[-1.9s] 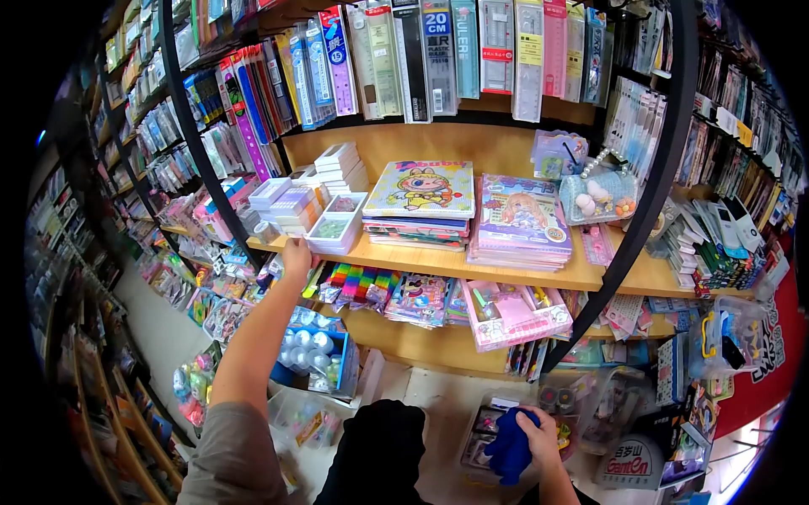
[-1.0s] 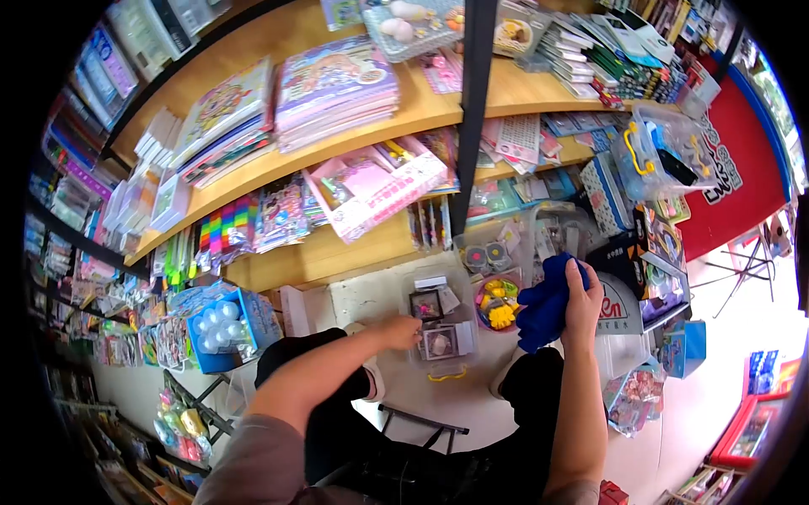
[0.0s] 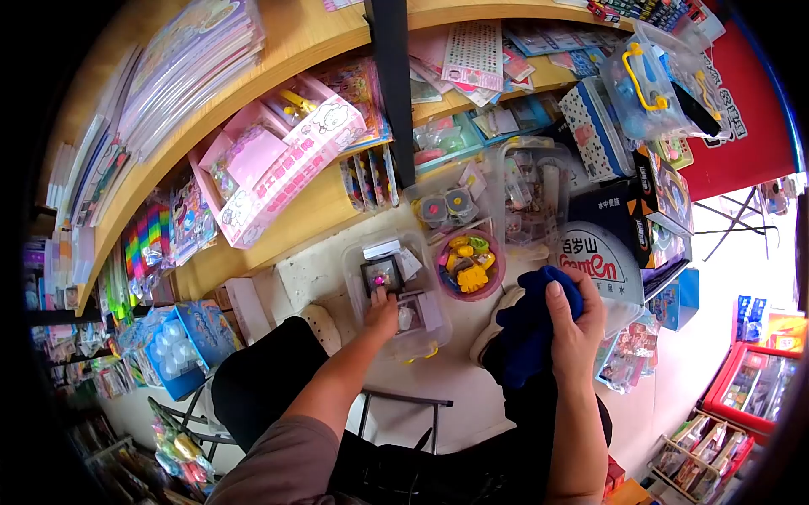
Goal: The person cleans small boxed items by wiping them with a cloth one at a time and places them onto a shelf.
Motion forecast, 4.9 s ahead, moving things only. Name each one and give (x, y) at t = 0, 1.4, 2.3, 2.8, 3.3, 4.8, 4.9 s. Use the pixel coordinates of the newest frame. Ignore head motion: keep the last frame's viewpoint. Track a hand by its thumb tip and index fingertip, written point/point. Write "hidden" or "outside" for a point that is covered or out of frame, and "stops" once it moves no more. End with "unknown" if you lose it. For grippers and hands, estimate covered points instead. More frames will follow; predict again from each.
blue cloth: (531, 324) (409, 360) (354, 363) (377, 353) (446, 329) (377, 361) (379, 358)
small white square box with clear window: (406, 316) (377, 323) (350, 323) (360, 308) (365, 296) (366, 314) (369, 314)
left hand: (394, 316)/(391, 297) (385, 338)/(375, 318) (352, 327)/(341, 300) (354, 325)/(349, 301) (351, 328)/(329, 315) (370, 358)/(355, 293) (371, 358)/(360, 295)
right hand: (552, 281)/(555, 274) (389, 368)/(392, 356) (347, 340)/(351, 324) (364, 334)/(368, 314) (440, 271)/(449, 257) (363, 386)/(359, 341) (361, 376)/(363, 340)

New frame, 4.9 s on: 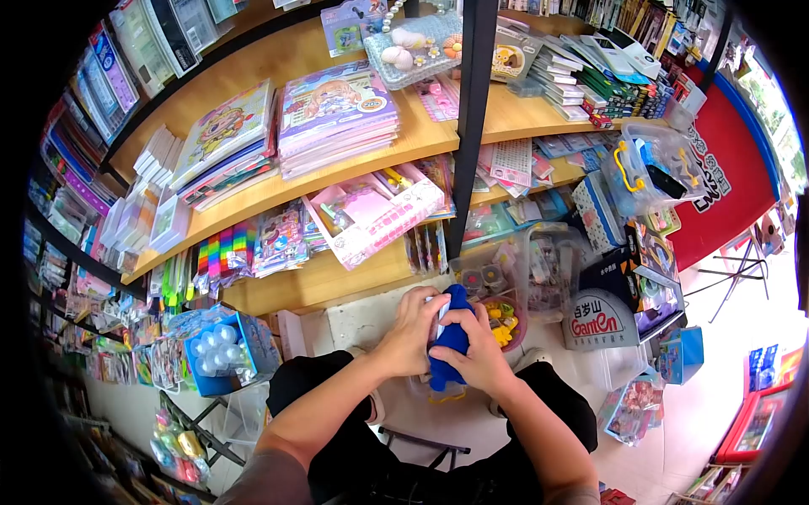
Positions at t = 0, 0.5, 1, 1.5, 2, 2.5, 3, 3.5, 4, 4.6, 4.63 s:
blue cloth: (451, 338) (455, 342) (455, 343) (473, 326) (444, 340) (451, 352) (469, 343) (451, 347) (497, 332) (472, 339) (473, 339)
small white square box with clear window: (439, 322) (440, 328) (441, 325) (437, 322) (437, 319) (436, 325) (427, 324) (438, 334) (442, 346) (449, 351) (448, 350)
left hand: (437, 351)/(447, 294) (444, 357)/(448, 297) (439, 351)/(447, 293) (454, 355)/(441, 285) (439, 350)/(443, 291) (447, 361)/(437, 288) (443, 360)/(428, 284) (450, 363)/(447, 294) (453, 376)/(446, 306) (460, 374)/(458, 314) (459, 373)/(456, 313)
right hand: (435, 354)/(444, 323) (442, 340)/(461, 312) (440, 339)/(463, 309) (484, 299)/(497, 292) (436, 339)/(462, 305) (436, 369)/(453, 329) (466, 334)/(487, 300) (448, 339)/(455, 322) (504, 301)/(509, 284) (486, 296)/(481, 288) (488, 299)/(481, 288)

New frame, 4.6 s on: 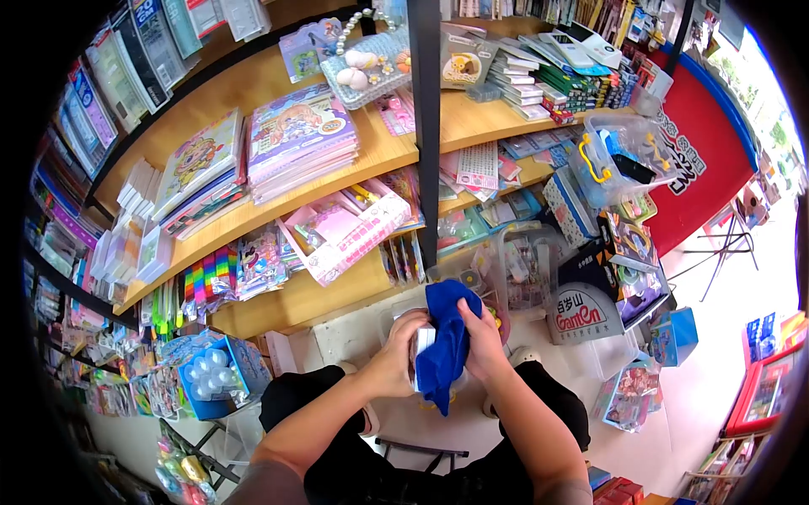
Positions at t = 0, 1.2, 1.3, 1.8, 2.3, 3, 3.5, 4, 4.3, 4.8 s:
blue cloth: (445, 342) (442, 352) (440, 350) (440, 349) (439, 348) (440, 347) (441, 348) (439, 346) (432, 333) (421, 349)
small white square box with clear window: (422, 355) (424, 348) (423, 346) (423, 345) (422, 344) (423, 344) (425, 345) (423, 344) (409, 330) (396, 364)
left hand: (436, 377)/(425, 319) (433, 376)/(429, 318) (432, 374)/(426, 317) (434, 373)/(425, 316) (436, 372)/(423, 313) (435, 371)/(424, 315) (437, 373)/(427, 318) (435, 372)/(425, 315) (418, 367)/(411, 306) (422, 380)/(396, 314)
right hand: (456, 303)/(450, 293) (433, 340)/(445, 313) (432, 343)/(444, 316) (432, 336)/(445, 311) (431, 339)/(443, 310) (432, 329)/(447, 310) (435, 329)/(447, 306) (439, 320)/(447, 307) (429, 332)/(451, 288) (421, 329)/(432, 297)

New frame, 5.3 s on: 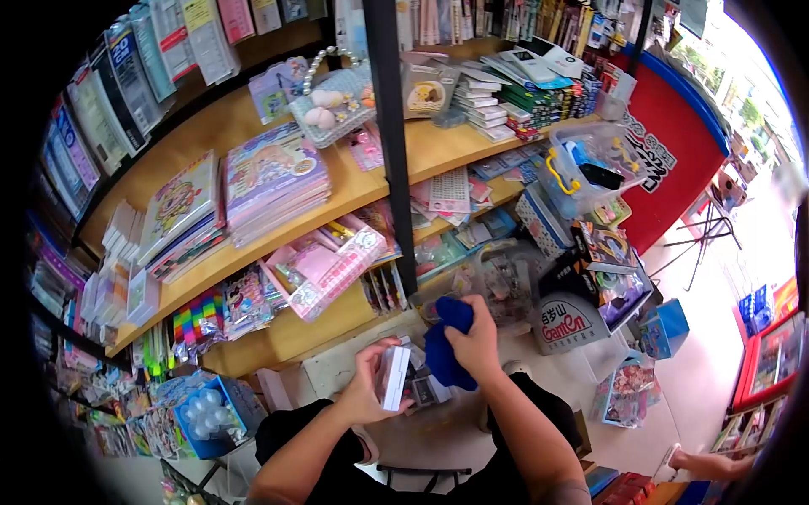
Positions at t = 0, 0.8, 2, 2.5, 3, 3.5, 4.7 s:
blue cloth: (447, 345) (427, 387) (431, 385) (438, 385) (432, 376) (414, 373) (443, 393)
left hand: (411, 405)/(387, 348) (396, 387)/(395, 350) (398, 387)/(407, 365) (412, 399)/(406, 357) (412, 405)/(392, 342) (412, 399)/(393, 340) (373, 349)/(376, 339)
right hand: (448, 328)/(459, 305) (414, 375)/(411, 363) (419, 378)/(419, 365) (437, 343)/(432, 353) (429, 354)/(431, 334) (401, 379)/(399, 369) (418, 371)/(420, 361)

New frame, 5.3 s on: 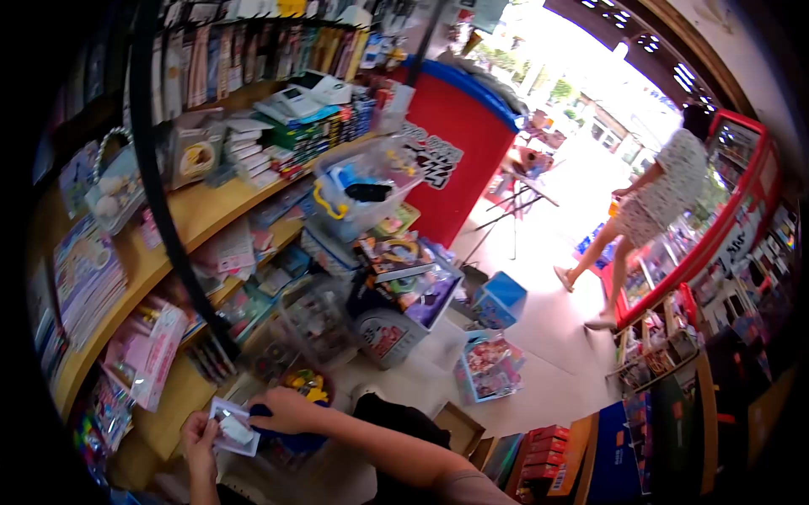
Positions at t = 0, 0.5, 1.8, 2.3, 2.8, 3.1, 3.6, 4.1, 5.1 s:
blue cloth: (288, 436) (284, 432) (233, 433) (226, 444) (235, 407) (245, 429) (257, 434) (270, 426) (269, 428)
small white square box with clear window: (234, 427) (242, 441) (224, 437) (212, 418) (224, 421) (238, 433) (243, 440) (239, 429) (228, 427)
left hand: (216, 423)/(214, 420) (201, 416)/(235, 404) (204, 420)/(212, 399) (169, 407)/(206, 388) (180, 408)/(219, 392) (201, 409)/(238, 399) (202, 409)/(247, 409) (196, 405)/(238, 404) (190, 404)/(220, 394)
right hand: (255, 422)/(255, 410) (246, 416)/(245, 405) (214, 408)/(220, 400) (221, 455)/(222, 446) (226, 413)/(222, 398) (214, 405)/(218, 395) (217, 425)/(213, 407) (228, 411)/(227, 397) (240, 405)/(251, 399)

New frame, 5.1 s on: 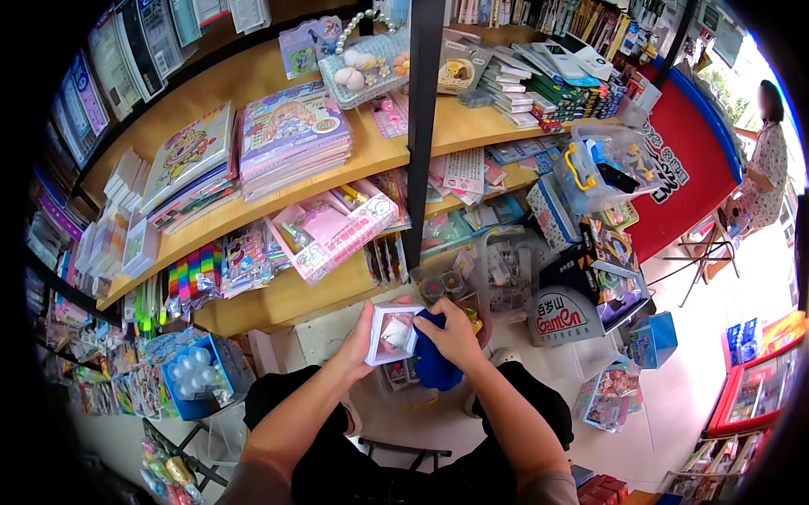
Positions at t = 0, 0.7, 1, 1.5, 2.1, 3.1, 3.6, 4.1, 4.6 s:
blue cloth: (434, 353) (440, 342) (425, 348) (427, 357) (429, 350) (450, 347) (476, 347) (460, 358) (428, 310)
small white square box with clear window: (394, 335) (378, 317) (385, 324) (384, 332) (386, 334) (368, 317) (364, 317) (359, 321) (381, 306)
left hand: (367, 298)/(405, 300) (340, 282)/(387, 282) (349, 288)/(395, 289) (344, 289)/(399, 297) (350, 290)/(403, 298) (331, 276)/(382, 277) (326, 277)/(376, 279) (318, 279)/(371, 278) (338, 269)/(388, 269)
right hand: (418, 320)/(432, 318) (431, 311)/(435, 305) (411, 321)/(420, 307) (410, 338)/(410, 303) (415, 338)/(412, 307) (478, 289)/(474, 293) (506, 299)/(501, 292) (465, 329)/(445, 319) (411, 318)/(411, 285)

